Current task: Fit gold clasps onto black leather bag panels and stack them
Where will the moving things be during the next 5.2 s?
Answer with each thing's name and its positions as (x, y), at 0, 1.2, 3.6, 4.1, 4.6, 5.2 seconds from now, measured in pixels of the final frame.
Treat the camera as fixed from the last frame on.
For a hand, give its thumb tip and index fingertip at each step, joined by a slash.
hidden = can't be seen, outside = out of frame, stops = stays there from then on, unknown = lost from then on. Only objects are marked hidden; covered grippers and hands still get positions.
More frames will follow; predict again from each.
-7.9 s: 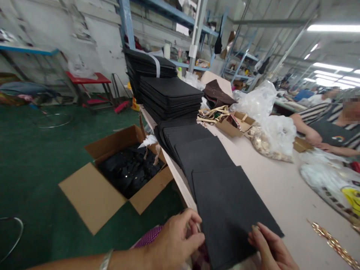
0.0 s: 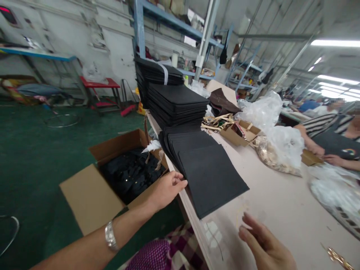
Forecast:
black leather panel: (214, 176) (214, 220) hidden outside (272, 269) outside
small gold clasp: hidden (208, 216) hidden outside outside outside
left hand: (186, 181)/(184, 179) (202, 211)/(197, 229) unknown

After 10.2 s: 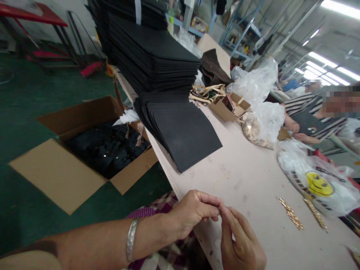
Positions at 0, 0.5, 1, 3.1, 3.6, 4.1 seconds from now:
black leather panel: (188, 137) (188, 137) (188, 137) (236, 207) (214, 207) (214, 210)
left hand: (219, 217)/(225, 210) (208, 205)/(215, 198) (185, 183)/(189, 181) (210, 213)/(256, 205) (210, 240)/(234, 226) (212, 247)/(234, 229)

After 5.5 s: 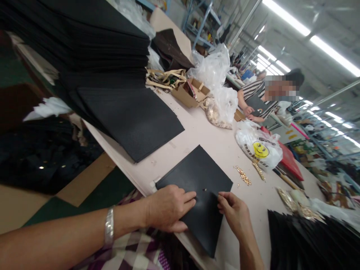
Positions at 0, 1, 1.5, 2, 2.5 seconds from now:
small gold clasp: (204, 191) (198, 194) (195, 196) stops
left hand: (187, 228)/(196, 203) (188, 228)/(194, 204) (187, 228)/(188, 209) stops
right hand: (218, 196)/(217, 197) (210, 188)/(206, 187) (196, 197)/(195, 200) (196, 195)/(196, 200) (198, 196)/(197, 203)

